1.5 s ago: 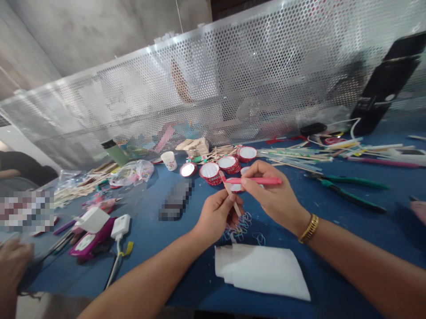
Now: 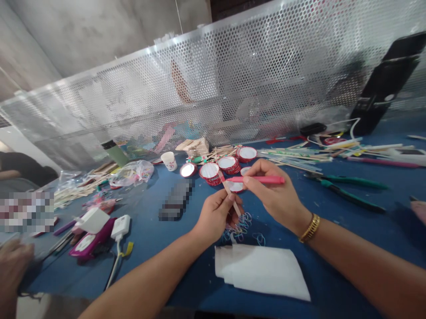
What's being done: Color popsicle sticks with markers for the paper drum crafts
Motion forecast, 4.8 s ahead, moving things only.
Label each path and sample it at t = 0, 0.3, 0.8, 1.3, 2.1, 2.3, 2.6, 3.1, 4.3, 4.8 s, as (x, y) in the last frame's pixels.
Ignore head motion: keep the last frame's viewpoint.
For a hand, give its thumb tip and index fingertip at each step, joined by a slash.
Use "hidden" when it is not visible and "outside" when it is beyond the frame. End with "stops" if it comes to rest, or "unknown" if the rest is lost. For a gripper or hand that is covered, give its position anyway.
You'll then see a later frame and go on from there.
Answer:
wooden popsicle stick: (230, 193) (230, 193) (230, 193) (230, 194) (231, 195) (231, 195) (230, 194) (227, 192) (221, 188) (213, 187)
pink marker: (257, 179) (254, 182) (255, 181) (254, 181) (254, 180) (258, 178) (265, 168) (262, 178) hidden (245, 174)
left hand: (241, 192)/(240, 203) (242, 192)/(241, 203) (241, 193)/(241, 204) (242, 193)/(241, 204) (243, 194)/(242, 206) (243, 194)/(242, 206) (241, 193)/(241, 204) (238, 189)/(238, 202) (229, 187)/(231, 197) (237, 189)/(229, 188)
right hand: (246, 177)/(250, 182) (244, 180)/(248, 185) (245, 179)/(249, 184) (245, 178)/(249, 184) (247, 177)/(249, 182) (248, 176)/(250, 180) (254, 163)/(253, 167) (249, 167)/(237, 172) (270, 178)/(267, 172) (234, 192)/(232, 183)

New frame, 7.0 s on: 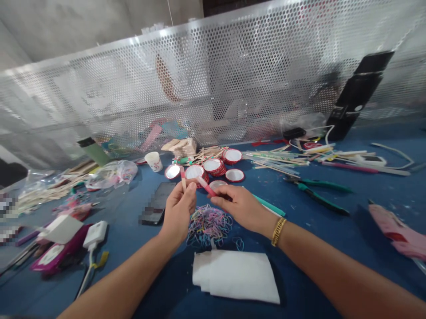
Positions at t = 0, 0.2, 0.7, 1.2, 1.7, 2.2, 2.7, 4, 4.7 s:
wooden popsicle stick: (184, 185) (185, 185) (188, 188) (190, 188) (193, 188) (198, 189) stops
pink marker: (210, 191) (225, 181) (266, 191) (263, 194) stops
clear marker cap: (202, 182) (219, 166) (252, 181) (252, 189) stops
left hand: (196, 183)/(199, 184) (195, 183)/(201, 184) (200, 187)/(203, 188) (202, 187)/(205, 189) (206, 189)/(209, 191) (210, 194)/(210, 194) (209, 193)/(211, 194) (210, 194)/(213, 195) (211, 194)/(214, 196)
right hand: (211, 198)/(209, 202) (224, 184)/(221, 184) (271, 194)/(275, 199) (271, 193)/(271, 192) (267, 196)/(266, 197) (268, 196)/(265, 197) (271, 194)/(269, 194) (276, 189)/(275, 190) (271, 194)/(271, 196)

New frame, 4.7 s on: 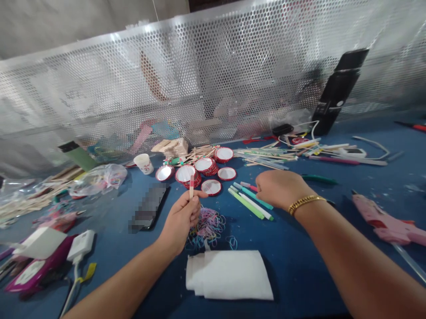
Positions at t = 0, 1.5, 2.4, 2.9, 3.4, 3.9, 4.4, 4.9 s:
wooden popsicle stick: (191, 192) (192, 197) (200, 202) (198, 203) (195, 197) (196, 199) (197, 199) (199, 202)
teal marker: (256, 198) (265, 152) (228, 199) (220, 203) (219, 208) (221, 206) stops
left hand: (202, 196)/(205, 197) (195, 191)/(202, 204) (212, 202)/(212, 205) (212, 201)/(213, 208) (210, 201)/(212, 208) (209, 200)/(211, 210) (210, 201)/(211, 213) (212, 202)/(212, 215)
right hand: (262, 191)/(262, 193) (248, 153)/(250, 153) (217, 194)/(220, 202) (208, 201)/(207, 201) (205, 204)/(207, 206) (211, 202)/(213, 207) (214, 198)/(217, 207) (212, 198)/(215, 206)

